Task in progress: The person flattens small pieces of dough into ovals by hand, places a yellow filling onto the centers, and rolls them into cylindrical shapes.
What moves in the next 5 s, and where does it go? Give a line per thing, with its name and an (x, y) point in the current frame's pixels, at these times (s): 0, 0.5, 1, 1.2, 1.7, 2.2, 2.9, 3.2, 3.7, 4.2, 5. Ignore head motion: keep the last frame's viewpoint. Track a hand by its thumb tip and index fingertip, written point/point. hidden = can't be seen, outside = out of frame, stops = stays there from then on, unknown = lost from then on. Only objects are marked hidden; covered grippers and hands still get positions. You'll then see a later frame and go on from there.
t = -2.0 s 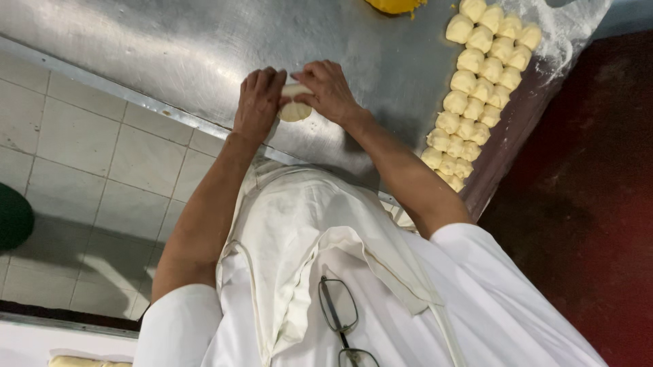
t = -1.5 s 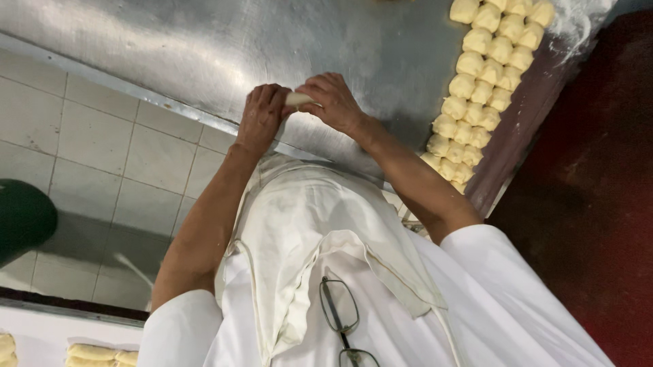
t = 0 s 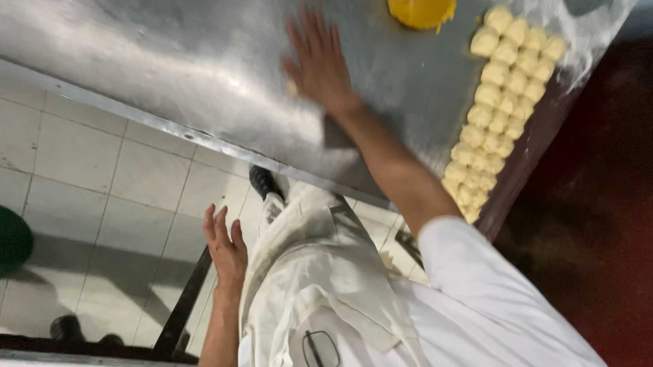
pale dough piece: (311, 84) (275, 120) (237, 158) (163, 144) outside outside outside outside hidden hidden hidden
pale dough piece: (484, 42) (484, 42) (484, 42) (484, 42) (484, 42) (484, 42) (424, 69) (316, 96) (328, 90) (330, 101) (285, 94)
left hand: (236, 223)/(226, 210) (233, 210)/(227, 193) (207, 166)/(228, 156) (179, 125)/(206, 117) outside (109, 78)/(126, 93) (164, 156)/(170, 151) (175, 156)/(182, 150) (167, 205)/(172, 197) (183, 206)/(188, 197) (286, 137)/(286, 115)
right hand: (284, 69)/(291, 28) (269, 139)/(269, 107) (248, 145)/(257, 139) (201, 140)/(209, 121) (307, 167)/(312, 153) (356, 138)/(374, 128) (401, 74)/(420, 60) (315, 117)/(322, 91) (309, 48)/(331, 9) (291, 53)/(313, 3) (296, 92)/(293, 81)

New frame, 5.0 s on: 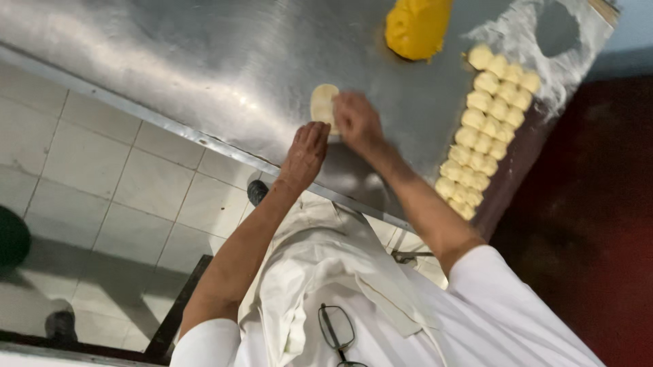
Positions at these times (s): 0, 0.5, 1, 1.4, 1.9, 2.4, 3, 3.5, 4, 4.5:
pale dough piece: (324, 107) (322, 107) (323, 111) (319, 110) (310, 132) (310, 132) (310, 132) (310, 132) (308, 139) (321, 131)
lump of yellow filling: hidden hidden hidden hidden hidden hidden (415, 79) (297, 122) (304, 112) (314, 113)
left hand: (324, 146)/(326, 125) (327, 156)/(326, 133) (329, 172)/(328, 145) (330, 165)/(336, 149) (323, 176)/(331, 159) (293, 172)/(294, 159) (265, 169)/(265, 158) (274, 149)/(272, 134) (295, 126)/(293, 112) (275, 117)/(260, 98)
right hand: (337, 106)/(335, 96) (334, 152)/(331, 132) (344, 160)/(339, 139) (336, 166)/(331, 149) (420, 60)/(445, 33) (426, 41)/(438, 29) (445, 80)/(439, 77) (291, 135)/(287, 116) (298, 126)/(296, 112) (318, 111)/(322, 93)

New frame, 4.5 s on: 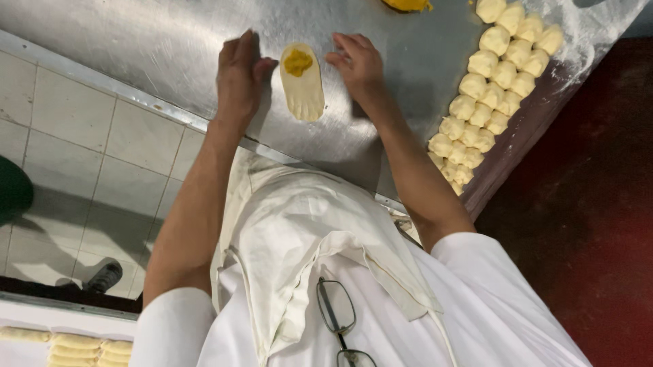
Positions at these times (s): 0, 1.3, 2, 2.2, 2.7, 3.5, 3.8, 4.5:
pale dough piece: (302, 85) (302, 85) (302, 85) (302, 85) (322, 90) (320, 89) (319, 88) (321, 94)
lump of yellow filling: (297, 62) (297, 62) (297, 62) (297, 62) (316, 67) (314, 74) (313, 67) hidden
small bit of yellow filling: hidden hidden (348, 52) (330, 55) hidden hidden hidden hidden
left hand: (274, 61)/(256, 35) (253, 127)/(248, 117) (261, 105)/(260, 93) (279, 95)/(279, 80) (319, 74)/(317, 56) (294, 70)/(294, 67) (314, 79)/(312, 72) (326, 77)/(323, 65)
right hand: (324, 59)/(330, 36) outside (359, 56)/(354, 53) (332, 60)/(341, 54) (338, 70)/(338, 54) (359, 64)/(357, 59) (334, 74)/(334, 66) (333, 77)/(334, 63)

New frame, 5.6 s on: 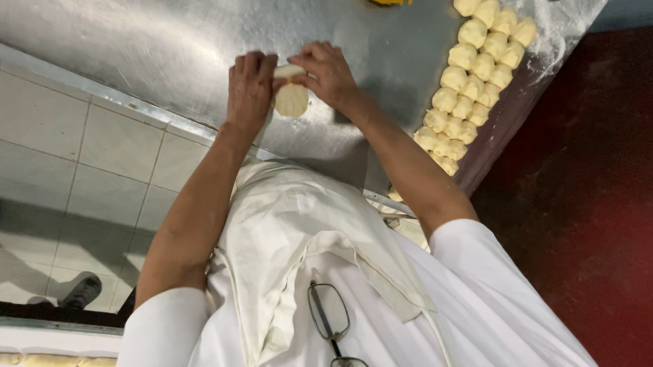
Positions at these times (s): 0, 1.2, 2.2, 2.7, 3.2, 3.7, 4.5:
pale dough piece: (290, 91) (291, 82) (308, 83) (295, 32) (276, 23) (301, 91) (177, 43)
left hand: (283, 81)/(275, 57) (291, 93)/(285, 63) (291, 98)/(292, 75) (203, 186)/(193, 173) (226, 146)/(220, 132) (267, 145)/(264, 135) (139, 41)/(167, 31)
right hand: (293, 84)/(292, 60) (296, 92)/(296, 67) (324, 107)/(320, 86) outside outside (299, 122)/(296, 87) (258, 129)/(259, 100)

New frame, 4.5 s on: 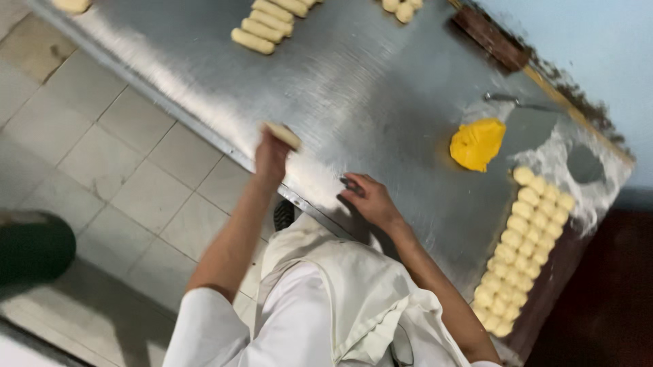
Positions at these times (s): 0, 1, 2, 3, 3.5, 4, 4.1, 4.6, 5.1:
pale dough piece: (523, 175) (511, 136) (445, 170) (437, 181) (431, 173) (423, 160) (421, 160) (418, 149) (418, 161)
left hand: (265, 129)/(283, 127) (325, 188)/(320, 188) (321, 203)/(318, 201) (310, 241)/(309, 240) (388, 206)/(387, 193) (409, 191)/(416, 174) (410, 194)/(414, 177) (408, 195)/(412, 176) (416, 201)/(422, 187)
right hand: (345, 194)/(347, 175) (486, 142)/(502, 130) (418, 174)/(433, 165) (409, 150)/(432, 125) (397, 130)/(420, 103) (419, 191)/(421, 177) (416, 194)/(420, 178) (417, 196)/(418, 178) (412, 207)/(415, 188)

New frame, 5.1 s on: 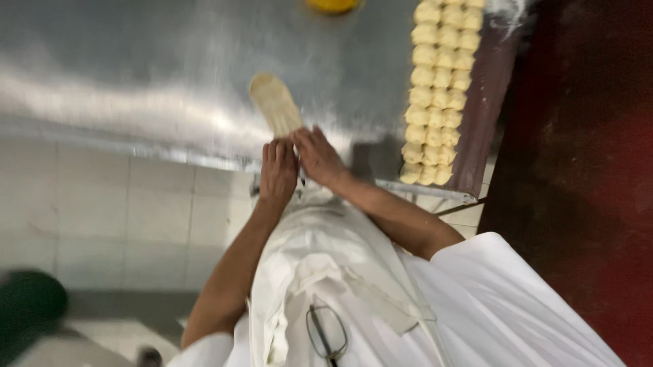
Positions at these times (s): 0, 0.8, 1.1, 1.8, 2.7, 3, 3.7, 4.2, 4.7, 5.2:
pale dough piece: (276, 105) (284, 115) (284, 115) (284, 115) (266, 126) (265, 127) (269, 135) (262, 134) stops
lump of yellow filling: hidden hidden outside (367, 26) (250, 106) (250, 107) (249, 119) (245, 123) (235, 113) hidden
left hand: (292, 155)/(287, 138) (236, 209)/(226, 202) (241, 219)/(234, 214) (220, 181)/(218, 168) (243, 115)/(238, 102) (245, 112)/(242, 103) (242, 128)/(234, 119) (223, 135)/(224, 134) (233, 122)/(220, 114) (237, 123)/(229, 117)
right hand: (302, 156)/(291, 136) outside outside (370, 33)/(367, 26) (259, 116)/(255, 99) (261, 110)/(256, 101) (253, 120)/(253, 106) (271, 107)/(275, 105) (245, 119)/(246, 98) (251, 122)/(254, 108)

